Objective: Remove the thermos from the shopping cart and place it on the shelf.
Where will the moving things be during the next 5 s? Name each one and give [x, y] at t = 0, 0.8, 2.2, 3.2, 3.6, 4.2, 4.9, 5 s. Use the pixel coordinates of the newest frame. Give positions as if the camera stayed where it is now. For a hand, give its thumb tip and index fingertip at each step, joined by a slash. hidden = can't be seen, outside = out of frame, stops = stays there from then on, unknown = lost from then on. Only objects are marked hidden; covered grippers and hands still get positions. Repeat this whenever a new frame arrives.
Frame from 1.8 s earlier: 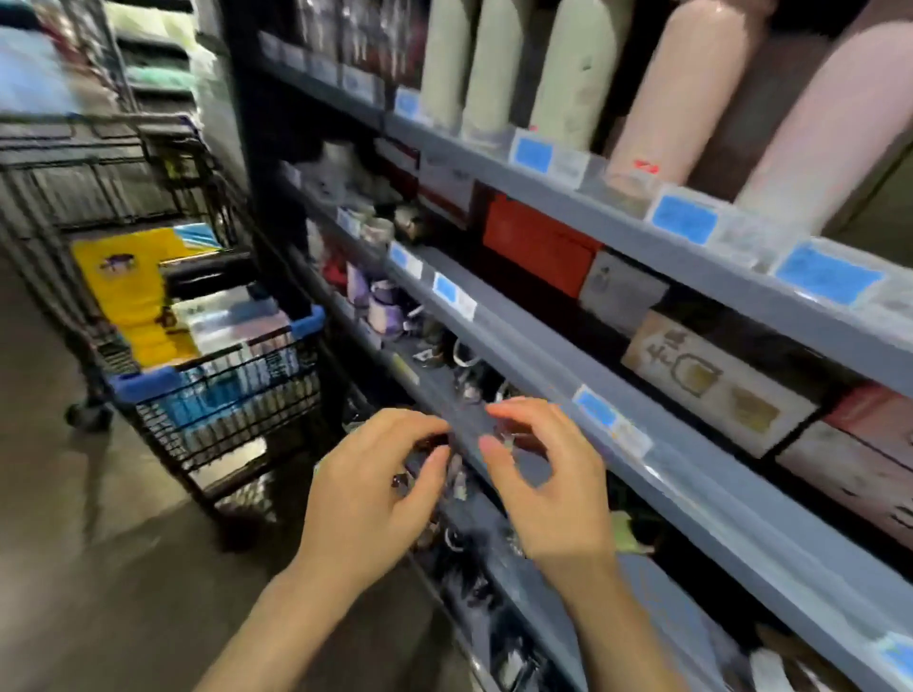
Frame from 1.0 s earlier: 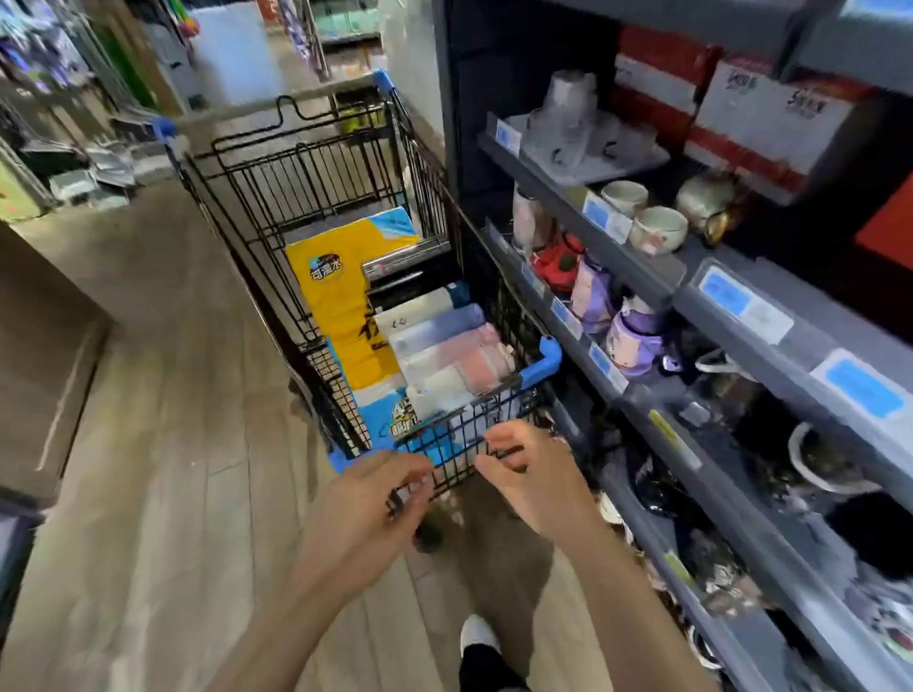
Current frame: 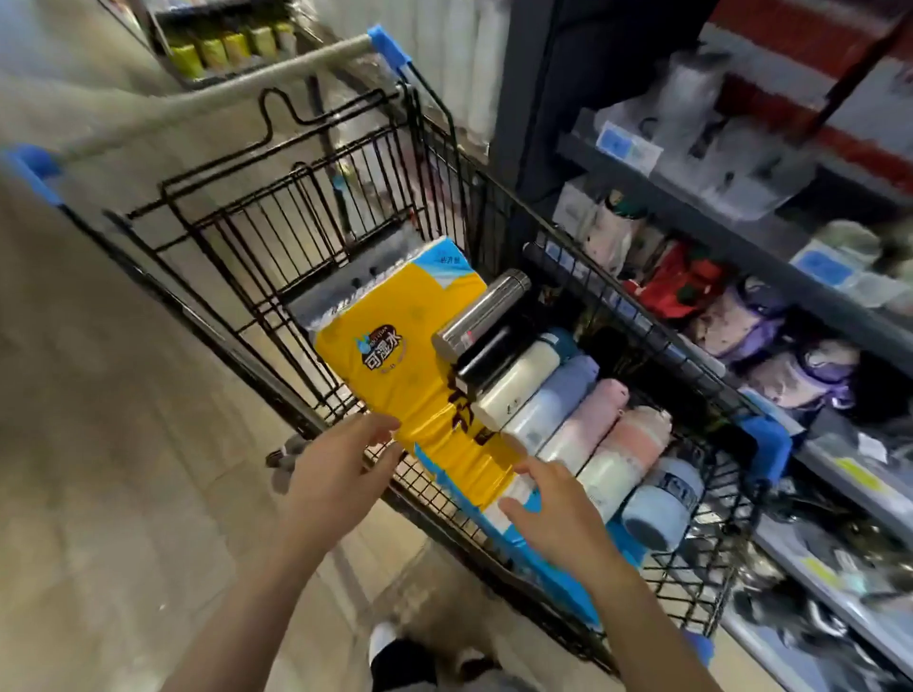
stainless steel thermos: [482, 314] [482, 314] [403, 290] [412, 294] [499, 322] outside outside outside
black thermos: [502, 350] [502, 350] [496, 346] [473, 340] [567, 356] outside outside outside
left hand: [401, 441]/[403, 424] [464, 343]/[465, 327] [402, 328]/[403, 272] [415, 324]/[410, 278] [498, 351]/[504, 294] outside outside outside
right hand: [496, 493]/[507, 460] [531, 381]/[549, 377] [485, 335]/[526, 345] [453, 344]/[508, 314] [533, 367]/[621, 328] outside unknown

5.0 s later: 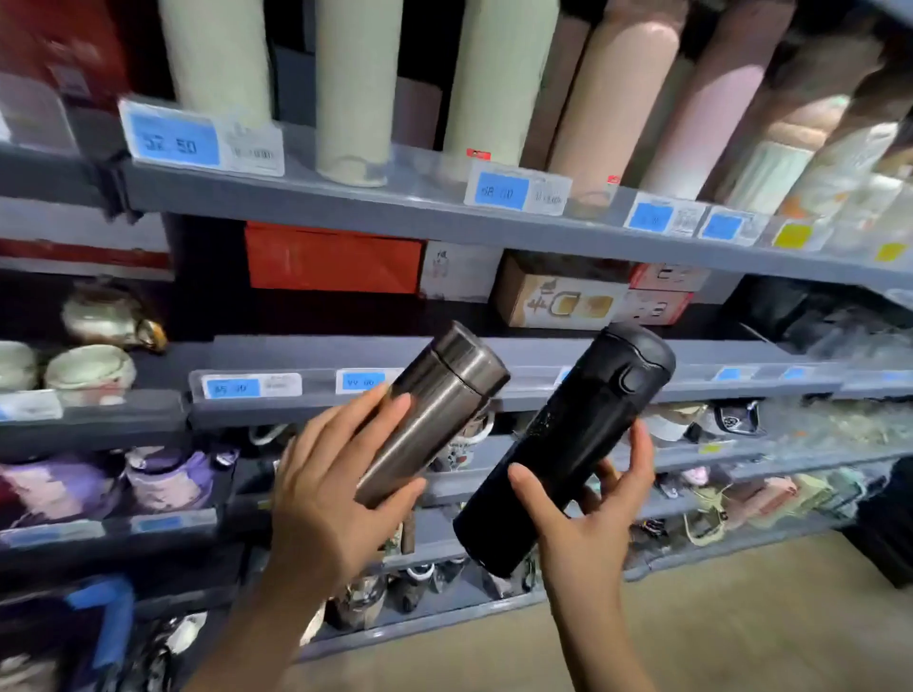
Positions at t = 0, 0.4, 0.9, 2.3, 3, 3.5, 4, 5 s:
stainless steel thermos: [425, 419] [428, 330] [393, 308] [285, 301] [263, 300] [265, 301] [264, 300] [258, 289]
black thermos: [565, 448] [544, 351] [524, 314] [385, 304] [379, 305] [363, 306] [361, 305] [356, 291]
left hand: [418, 477]/[400, 395] [408, 361]/[423, 306] [388, 322]/[404, 286] [320, 324]/[264, 273] [296, 324]/[239, 271] [299, 327]/[244, 269] [300, 336]/[235, 268] [233, 614]/[219, 596]
right hand: [512, 475]/[630, 417] [510, 353]/[602, 333] [502, 307]/[576, 309] [349, 338]/[404, 277] [348, 337]/[395, 276] [326, 335]/[386, 272] [323, 334]/[384, 275] [325, 555]/[331, 523]

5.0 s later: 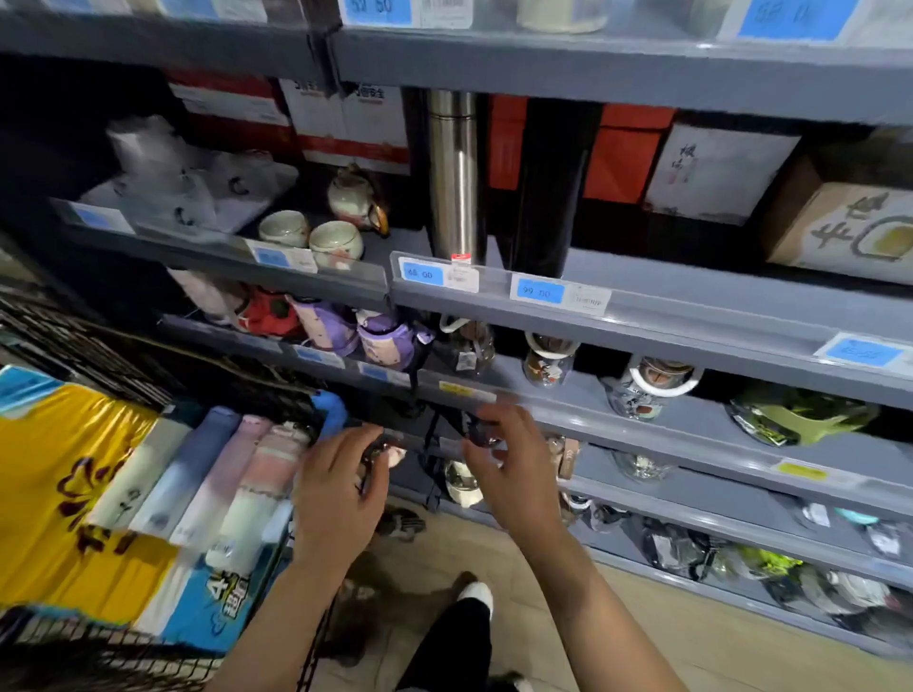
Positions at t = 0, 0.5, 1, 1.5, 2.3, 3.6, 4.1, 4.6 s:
cream thermos with teal lid: [143, 468] [143, 468] [143, 468] [143, 468] [33, 440] [25, 442] [11, 384] [283, 471]
blue gradient thermos: [185, 472] [185, 472] [185, 472] [185, 472] [178, 465] [87, 483] [109, 456] [412, 542]
left hand: [382, 452]/[379, 436] [246, 532]/[250, 512] [50, 518]/[50, 489] [157, 464]/[144, 428] [36, 486]/[12, 440] [31, 482]/[15, 437] [4, 435]/outside [266, 555]/[246, 467]
right hand: [460, 441]/[473, 415] [357, 482]/[357, 474] [101, 543]/[119, 531] [161, 545]/[159, 532] [144, 484]/[203, 441] [70, 505]/[111, 432] [89, 488]/[121, 408] [359, 551]/[469, 508]

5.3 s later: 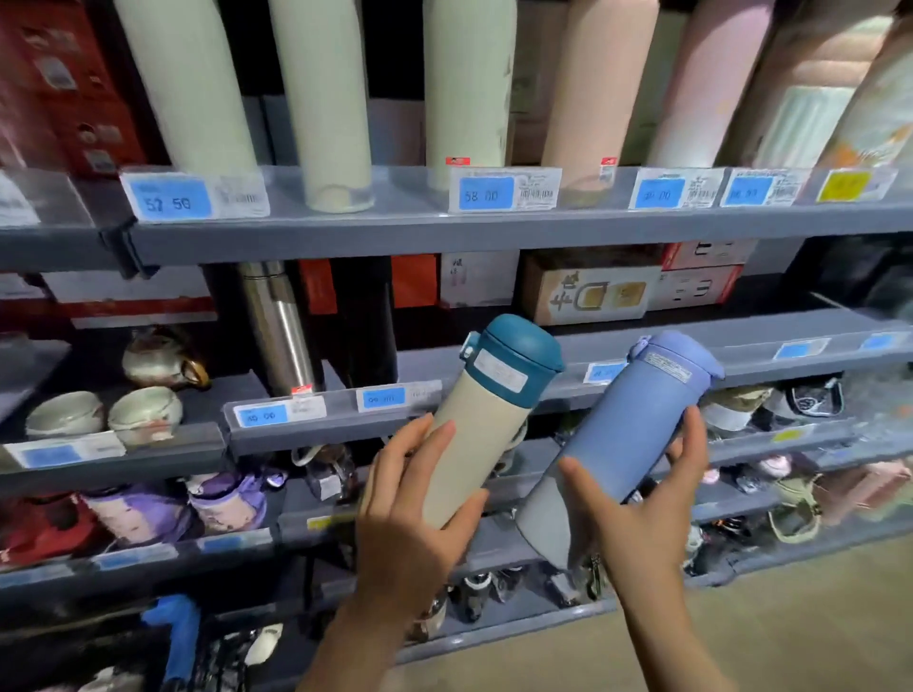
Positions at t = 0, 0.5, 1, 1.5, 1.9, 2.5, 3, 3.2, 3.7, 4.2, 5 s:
cream thermos with teal lid: [478, 425] [513, 326] [546, 296] [511, 301] [473, 313] [463, 318] [459, 318] [461, 318] [468, 316] [468, 316] hidden
blue gradient thermos: [616, 445] [634, 353] [666, 317] [625, 297] [568, 301] [530, 309] [532, 313] [535, 309] [539, 309] [539, 309] hidden
left hand: [481, 492]/[446, 421] [495, 372]/[497, 318] [530, 330]/[542, 286] [518, 323]/[503, 282] [494, 341]/[467, 290] [479, 361]/[444, 306] [472, 361]/[437, 305] [476, 361]/[439, 303] [478, 380]/[447, 340] [436, 527]/[428, 518] outside
right hand: [562, 467]/[681, 405] [591, 364]/[699, 331] [629, 318]/[729, 304] [589, 296]/[681, 279] [533, 307]/[620, 274] [499, 342]/[555, 284] [501, 343]/[560, 287] [502, 344]/[559, 284] [539, 388]/[574, 327] [482, 494]/[467, 486] outside

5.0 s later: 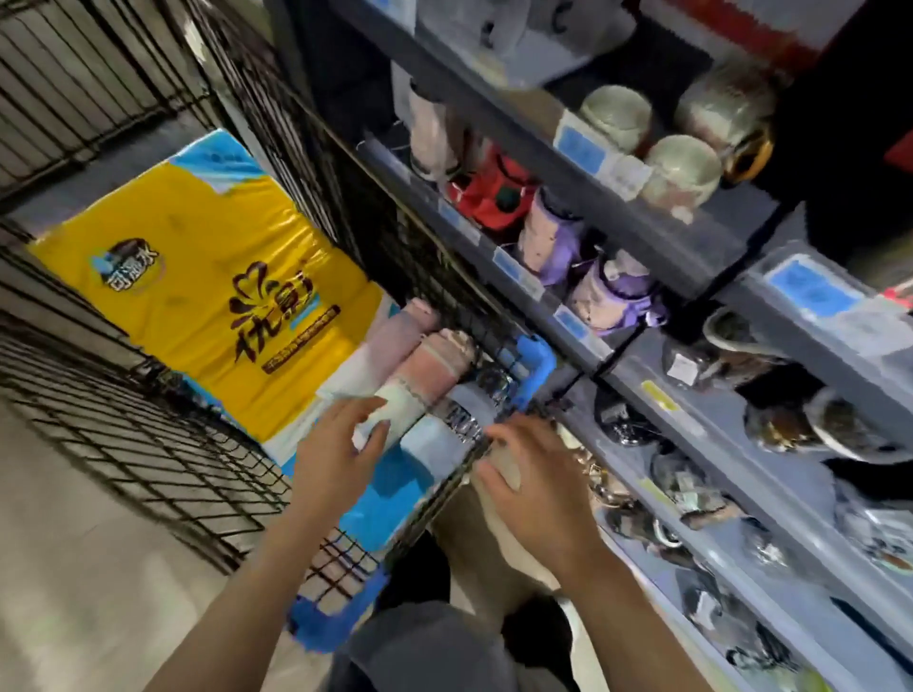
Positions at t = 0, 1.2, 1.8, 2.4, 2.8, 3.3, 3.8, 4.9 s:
pink gradient thermos: [378, 354] [331, 343] [297, 343] [299, 343] [297, 340] [296, 338] [342, 303] outside
peach and white thermos: [417, 385] [405, 386] [392, 375] [361, 361] [382, 366] [374, 332] [488, 327] hidden
left hand: [388, 422]/[383, 407] [332, 373]/[315, 337] [309, 371]/[282, 345] [316, 377]/[285, 344] [314, 377]/[283, 339] [318, 376]/[279, 335] [380, 376]/[299, 309] unknown
right hand: [476, 463]/[482, 439] [383, 378]/[408, 347] [370, 378]/[392, 329] [335, 372]/[361, 319] [346, 380]/[396, 353] [347, 366]/[383, 294] [448, 403]/[521, 321] unknown

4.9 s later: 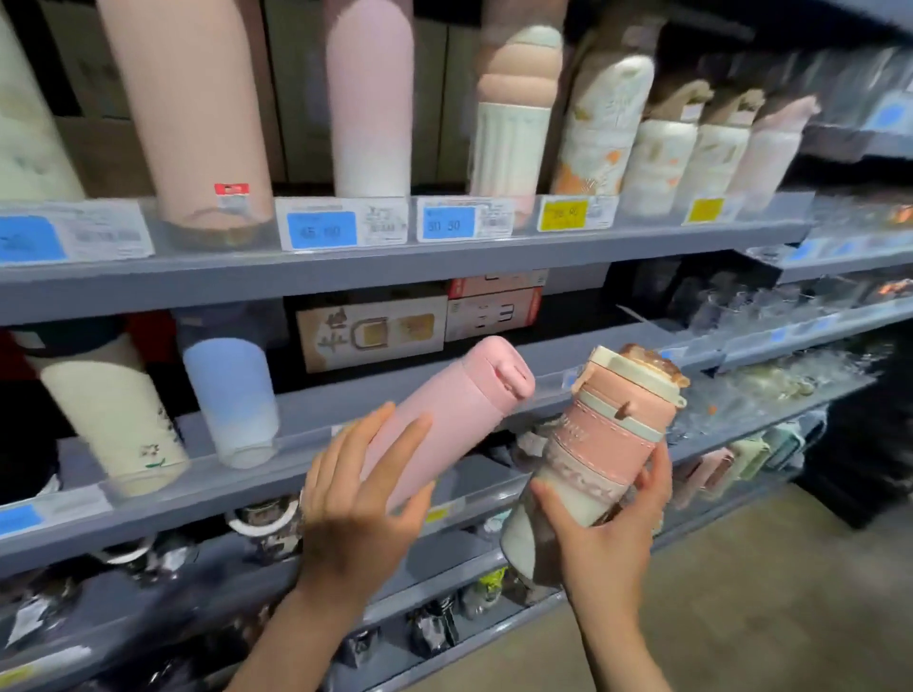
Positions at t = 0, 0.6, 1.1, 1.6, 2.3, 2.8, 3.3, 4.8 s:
pink gradient thermos: [435, 425] [460, 341] [420, 342] [398, 356] stops
peach and white thermos: [593, 459] [586, 383] [576, 337] [553, 324] [594, 310] stops
left hand: [412, 471]/[418, 415] [444, 367]/[459, 327] [444, 364]/[408, 322] [424, 379]/[385, 341] [501, 389]/[491, 362] [506, 386]/[491, 365] [502, 388]/[490, 366] [385, 413]/[347, 390]
right hand: [534, 486]/[647, 430] [542, 388]/[637, 367] [537, 344]/[613, 319] [530, 323]/[591, 297] [557, 324]/[620, 292] [561, 331]/[624, 290] [560, 334]/[620, 295] [460, 391]/[485, 335]

